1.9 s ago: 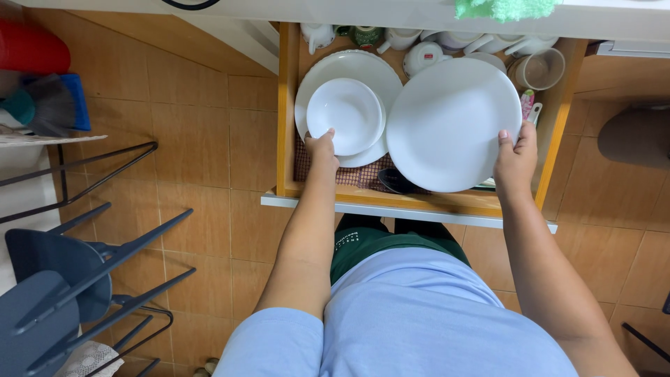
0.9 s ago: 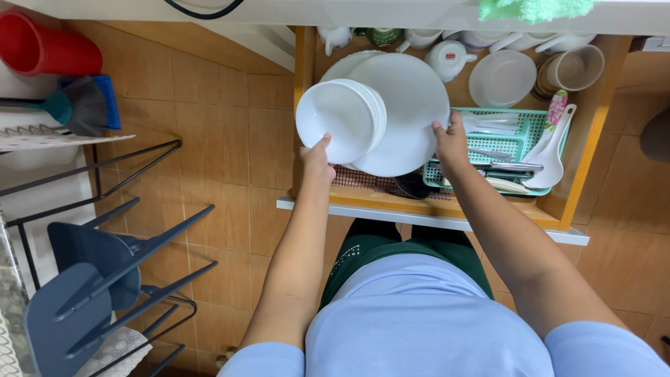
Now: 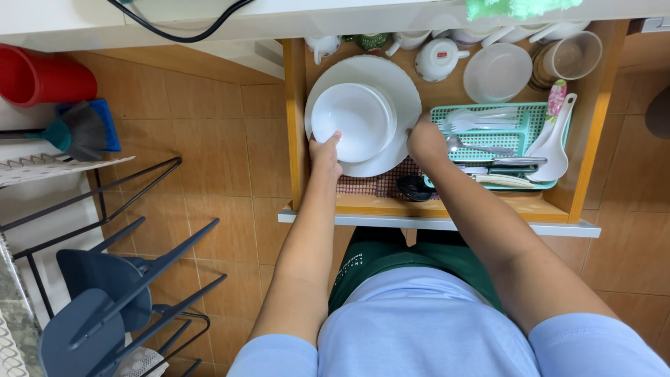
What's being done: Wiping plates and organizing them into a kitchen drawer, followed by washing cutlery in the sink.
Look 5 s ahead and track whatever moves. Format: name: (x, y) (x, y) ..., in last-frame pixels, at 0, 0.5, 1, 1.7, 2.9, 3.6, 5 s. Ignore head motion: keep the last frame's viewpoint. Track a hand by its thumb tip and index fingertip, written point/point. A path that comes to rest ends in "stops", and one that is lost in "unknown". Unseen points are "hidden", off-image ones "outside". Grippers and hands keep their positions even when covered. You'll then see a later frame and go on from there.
white dinner plate: (363, 116) (359, 115) (358, 135) stops
mint green cloth: (521, 7) (521, 7) outside (572, 18) (578, 67) outside outside
left hand: (339, 133)/(324, 124) (336, 130)/(318, 124) (332, 134)/(321, 126) outside unknown
right hand: (409, 131)/(426, 122) (402, 131)/(415, 130) outside (591, 19)/outside (616, 81)/(638, 62) outside outside

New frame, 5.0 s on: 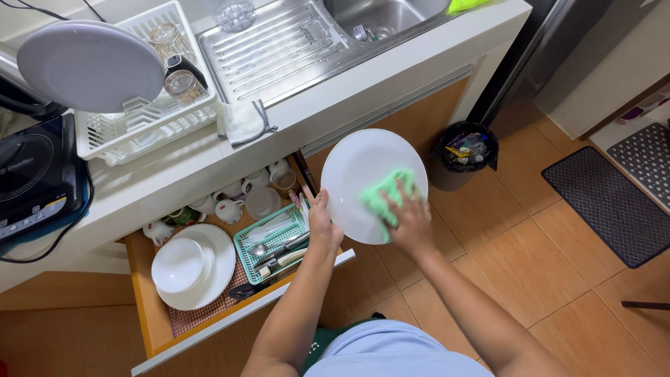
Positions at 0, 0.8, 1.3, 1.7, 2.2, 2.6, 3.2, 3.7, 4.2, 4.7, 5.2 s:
white dinner plate: (374, 185) (391, 184) (408, 194) (429, 217) (427, 218) (405, 201) (395, 204) (395, 206) (394, 211) (389, 214) (400, 217)
mint green cloth: (387, 199) (449, 170) (439, 227) (419, 181) (412, 196) (407, 223) (388, 221) (394, 219) (407, 226) (414, 220) (394, 180)
left hand: (322, 188)/(331, 185) (328, 182)/(339, 178) (361, 183)/(366, 182) (385, 187)/(391, 178) (381, 193)/(386, 182) (363, 185)/(367, 175) (351, 187)/(359, 181) (352, 190)/(356, 180) (354, 191)/(349, 177) (347, 194)/(342, 178) (358, 199)/(355, 180)
right hand: (377, 216)/(378, 189) (440, 164)/(440, 153) (442, 235)/(434, 216) (411, 192)/(413, 164) (391, 205)/(403, 175) (388, 222)/(401, 198) (372, 228)/(380, 202) (376, 226)/(385, 201) (388, 228)/(397, 205) (393, 218)/(403, 197) (377, 192)/(385, 164)

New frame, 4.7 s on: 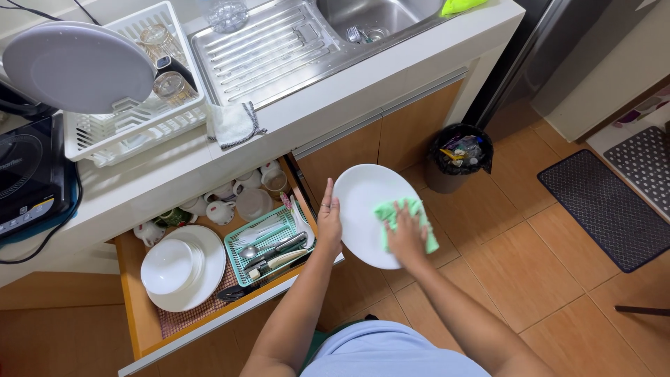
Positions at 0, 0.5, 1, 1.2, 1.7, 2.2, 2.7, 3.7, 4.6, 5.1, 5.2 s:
stack of white bowls: (169, 266) (169, 266) (169, 266) (169, 266) (169, 266) (169, 266) (169, 266) (169, 266) (169, 266) (210, 260) (214, 259)
white dinner plate: (379, 216) (389, 219) (368, 179) (379, 175) (388, 181) (332, 172) (230, 193) (185, 259) (230, 250) (285, 231) (283, 231)
mint green cloth: (405, 222) (384, 181) (393, 212) (408, 197) (443, 145) (361, 196) (294, 193) (201, 215) (164, 172) stops
left hand: (337, 196)/(332, 180) (347, 201)/(344, 181) (314, 173)/(309, 158) (311, 164)/(318, 157) (338, 168)/(346, 174) (276, 187)/(285, 186) (174, 197)/(216, 187) (139, 277)/(130, 258) (184, 270)/(172, 255) (201, 277)/(181, 289) (206, 276)/(191, 288)
right hand: (384, 220)/(395, 198) (367, 194)/(376, 166) (391, 225)/(380, 210) (408, 200)/(404, 193) (427, 151)/(442, 128) (344, 225)/(343, 196) (287, 199)/(283, 181) (204, 234)/(182, 213) (257, 220)/(259, 218) (307, 213)/(307, 209) (306, 214)/(306, 211)

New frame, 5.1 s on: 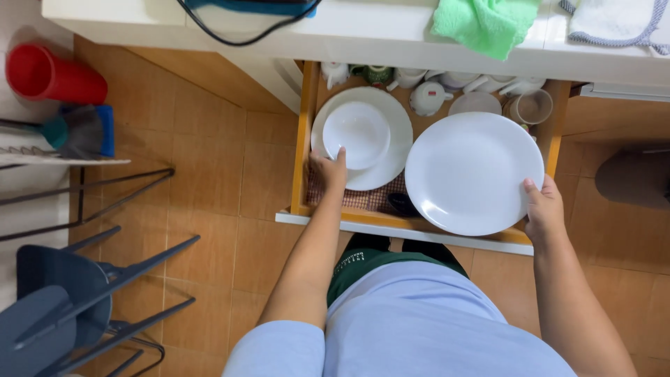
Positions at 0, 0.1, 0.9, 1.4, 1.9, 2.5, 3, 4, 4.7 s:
stack of white bowls: (356, 135) (358, 135) (357, 136) (351, 140) (340, 136) (332, 148) (332, 148) (350, 142) (351, 139)
white dinner plate: (474, 173) (471, 170) (456, 159) (451, 162) (436, 159) (375, 145) (364, 139) (361, 135) (366, 143)
left hand: (342, 149)/(314, 146) (345, 150)/(320, 149) (346, 150)/(330, 145) (344, 152)/(326, 149) (338, 149)/(324, 148) (327, 158)/(315, 157) (327, 157)/(315, 156) (340, 151)/(322, 144) (336, 148)/(325, 140)
right hand: (528, 179)/(525, 171) (523, 178)/(520, 172) (498, 171)/(500, 165) (492, 171)/(493, 166) (475, 165)/(476, 159) (409, 153)/(411, 143) (396, 150)/(402, 139) (397, 149)/(412, 138) (374, 145)/(381, 133)

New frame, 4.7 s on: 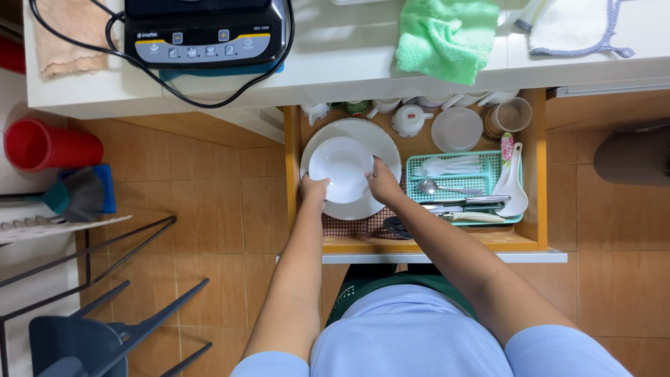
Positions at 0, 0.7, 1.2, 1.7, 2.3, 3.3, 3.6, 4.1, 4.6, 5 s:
white dinner plate: hidden hidden outside outside outside (403, 89) (533, 138) outside outside outside
mint green cloth: (447, 39) (447, 39) (447, 39) (447, 39) (447, 39) (518, 49) (569, 147) outside outside outside
left hand: (328, 180)/(317, 173) (328, 89)/(298, 61) outside outside outside (324, 109)/(315, 79) (460, 127)/(454, 100) (652, 214)/(654, 184) (666, 197)/(665, 167) (667, 188)/(668, 158)
right hand: (365, 172)/(371, 159) outside outside outside outside (510, 68)/(527, 51) (548, 171)/(589, 152) (661, 204)/outside (657, 230)/outside (648, 255)/outside

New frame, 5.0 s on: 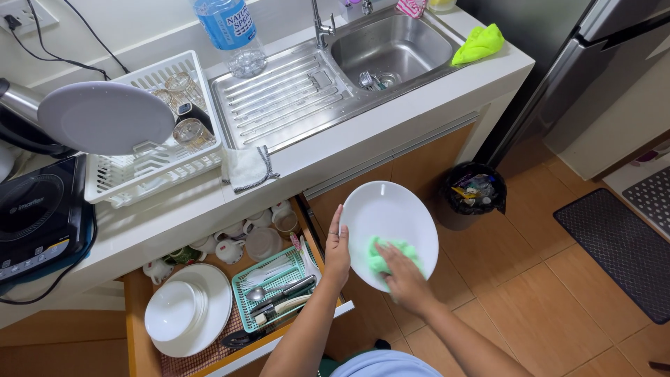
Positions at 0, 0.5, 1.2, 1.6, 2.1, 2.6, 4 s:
white dinner plate: (388, 236) (391, 231) (385, 225) (386, 230) (407, 241) (411, 219) (385, 203)
mint green cloth: (393, 257) (385, 244) (395, 240) (372, 233) (447, 240) (454, 175) (439, 219)
left hand: (345, 225)/(341, 206) (348, 221)/(345, 204) (340, 217)/(336, 199) (339, 221)/(335, 204) (357, 221)/(360, 223) (354, 209)/(368, 209) (327, 202)/(341, 206)
right hand: (380, 270)/(377, 241) (361, 258)/(359, 233) (379, 257)/(371, 232) (348, 254)/(346, 224) (430, 247)/(427, 235) (428, 176)/(442, 161) (423, 214)/(430, 202)

